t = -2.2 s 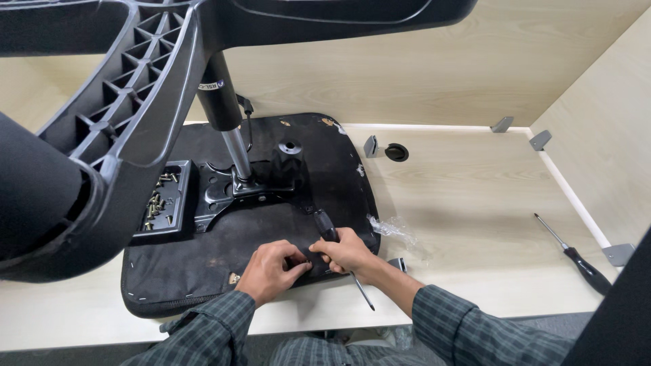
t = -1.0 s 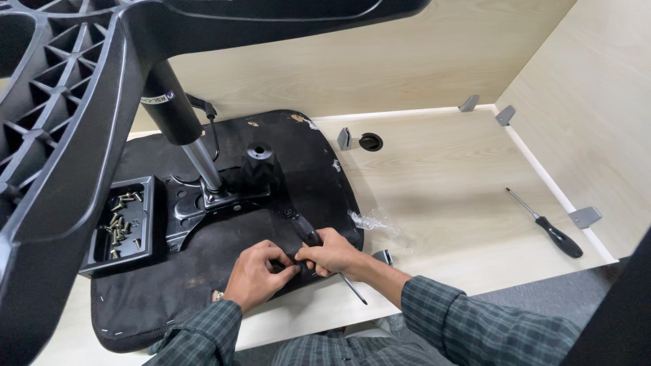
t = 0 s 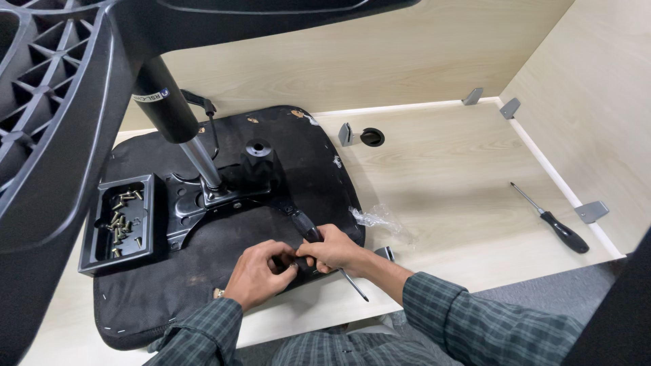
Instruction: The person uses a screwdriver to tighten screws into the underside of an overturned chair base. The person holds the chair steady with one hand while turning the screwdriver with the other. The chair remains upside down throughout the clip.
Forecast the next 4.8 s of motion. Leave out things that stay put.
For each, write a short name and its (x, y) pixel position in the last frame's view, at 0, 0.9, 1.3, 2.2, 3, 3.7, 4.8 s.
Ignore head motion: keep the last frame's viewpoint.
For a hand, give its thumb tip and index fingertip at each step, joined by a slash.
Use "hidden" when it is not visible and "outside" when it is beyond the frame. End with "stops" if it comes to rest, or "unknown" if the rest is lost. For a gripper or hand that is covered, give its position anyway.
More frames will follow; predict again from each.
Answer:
black-handled screwdriver: (328, 253) (329, 256) (329, 258) (327, 257) (311, 220) (294, 231) (263, 234)
left hand: (295, 268)/(289, 265) (292, 272)/(288, 268) (295, 267)/(282, 273) (284, 274)/(286, 268) (296, 261)/(279, 274) (295, 270)/(285, 270) (291, 274)/(277, 280)
right hand: (300, 252)/(309, 251) (299, 254)/(307, 255) (298, 255)/(306, 256) (299, 254)/(305, 255) (286, 199)/(301, 208) (261, 217)/(293, 238) (247, 246)/(257, 245)

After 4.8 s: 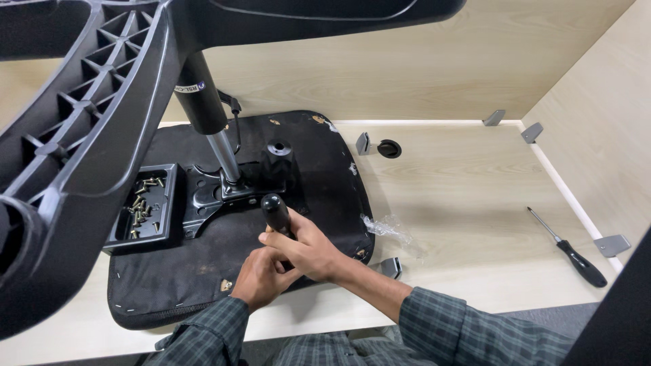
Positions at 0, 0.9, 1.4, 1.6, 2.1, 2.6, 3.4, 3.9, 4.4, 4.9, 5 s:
black-handled screwdriver: (280, 227) (292, 231) (293, 227) (296, 229) (292, 235) (307, 245) (305, 238) (305, 229) (293, 227) (282, 233) (286, 233)
left hand: (300, 271)/(286, 276) (301, 270)/(293, 273) (302, 273)/(296, 270) (302, 271)/(298, 269) (302, 275)/(290, 277) (301, 272)/(293, 270) (308, 274)/(296, 271) (307, 271)/(296, 270) (302, 277)/(288, 275) (303, 271)/(295, 265) (301, 271)/(294, 267)
right hand: (264, 237)/(272, 237) (280, 245)/(284, 232) (281, 240)/(288, 230) (284, 242)/(289, 231) (286, 256)/(288, 243) (283, 260)/(286, 246) (287, 254)/(292, 243) (296, 249)/(292, 234) (288, 249)/(290, 239) (286, 252)/(285, 238) (292, 252)/(285, 239)

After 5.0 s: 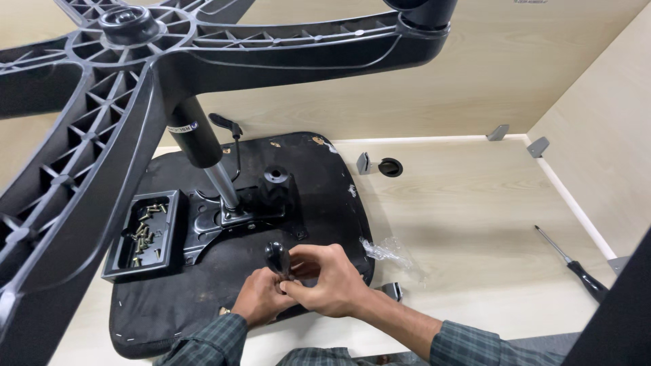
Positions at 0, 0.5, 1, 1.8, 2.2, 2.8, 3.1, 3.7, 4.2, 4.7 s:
black-handled screwdriver: (280, 264) (273, 278) (319, 239) (328, 275) stops
left hand: (299, 296)/(293, 292) (295, 295)/(295, 287) (304, 296)/(294, 289) (301, 296)/(300, 283) (300, 297)/(298, 279) (303, 296)/(299, 280) (301, 297)/(295, 276) (302, 300)/(299, 281) stops
right hand: (286, 285)/(280, 271) (269, 294)/(272, 272) (304, 235)/(306, 244) (298, 289)/(319, 283) (301, 288)/(319, 282) (302, 284)/(319, 281) (302, 287)/(317, 281) (299, 291)/(316, 277) (301, 285)/(319, 277) (300, 290)/(318, 278)

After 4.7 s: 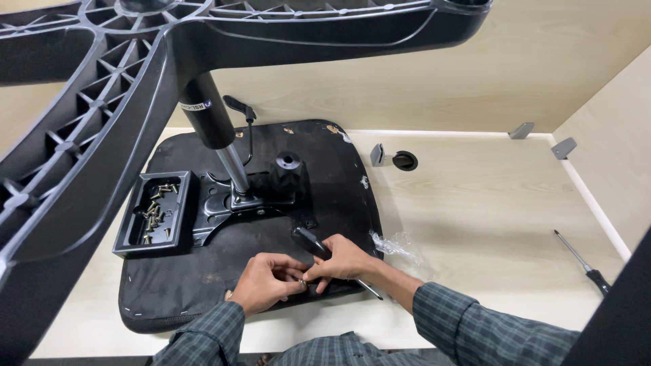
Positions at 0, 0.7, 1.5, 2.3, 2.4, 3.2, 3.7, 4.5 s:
black-handled screwdriver: (334, 260) (332, 263) (301, 232) (292, 238) (293, 239) (292, 241) (288, 244) (287, 238)
left hand: (303, 285)/(305, 270) (303, 282)/(300, 268) (300, 283)/(299, 276) (300, 284)/(298, 279) (301, 284)/(299, 279) (299, 283)/(294, 281) (300, 283)/(295, 268) (300, 284)/(294, 282)
right hand: (305, 276)/(324, 266) (304, 274)/(318, 268) (278, 227)/(289, 241) (267, 243)/(287, 254) (267, 245)/(288, 256) (264, 248)/(289, 258) (271, 261)/(283, 260) (282, 255)/(277, 241)

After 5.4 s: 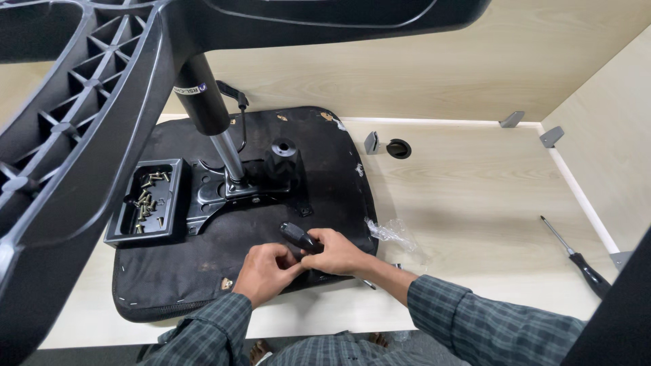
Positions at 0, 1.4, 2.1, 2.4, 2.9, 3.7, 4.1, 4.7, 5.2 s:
black-handled screwdriver: (321, 253) (325, 253) (326, 253) (327, 254) (326, 253) (327, 251) (328, 252) (308, 217) (296, 235)
right hand: (303, 263)/(306, 253) (303, 274)/(308, 255) (304, 277)/(306, 253) (307, 274)/(313, 256) (307, 284)/(311, 256) (309, 259)/(312, 251) (307, 249)/(312, 249) (282, 209)/(299, 222) (257, 249)/(287, 254)

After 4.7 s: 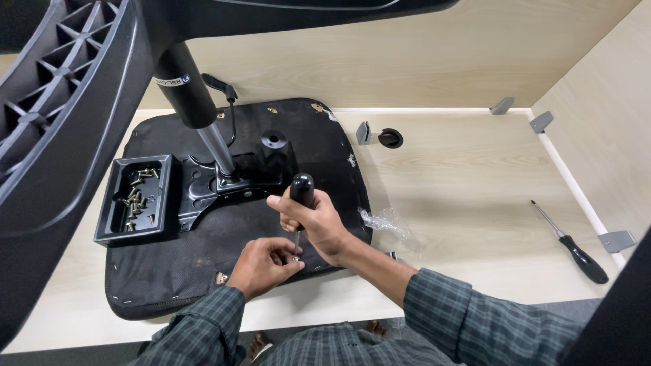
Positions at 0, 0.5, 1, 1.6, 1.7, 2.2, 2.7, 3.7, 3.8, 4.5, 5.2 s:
black-handled screwdriver: (300, 209) (288, 228) (281, 224) (295, 211) (294, 214) (295, 221) (296, 222) (300, 226) (298, 233) (287, 225) (288, 229)
right hand: (273, 201)/(291, 215) (248, 243)/(280, 248) (262, 242)/(285, 222) (289, 221)/(282, 203) (289, 222)/(280, 205) (291, 231)/(284, 219) (278, 240)/(285, 227) (282, 244)/(280, 228) (284, 253)/(282, 222) (281, 243)/(270, 231) (282, 252)/(272, 233)

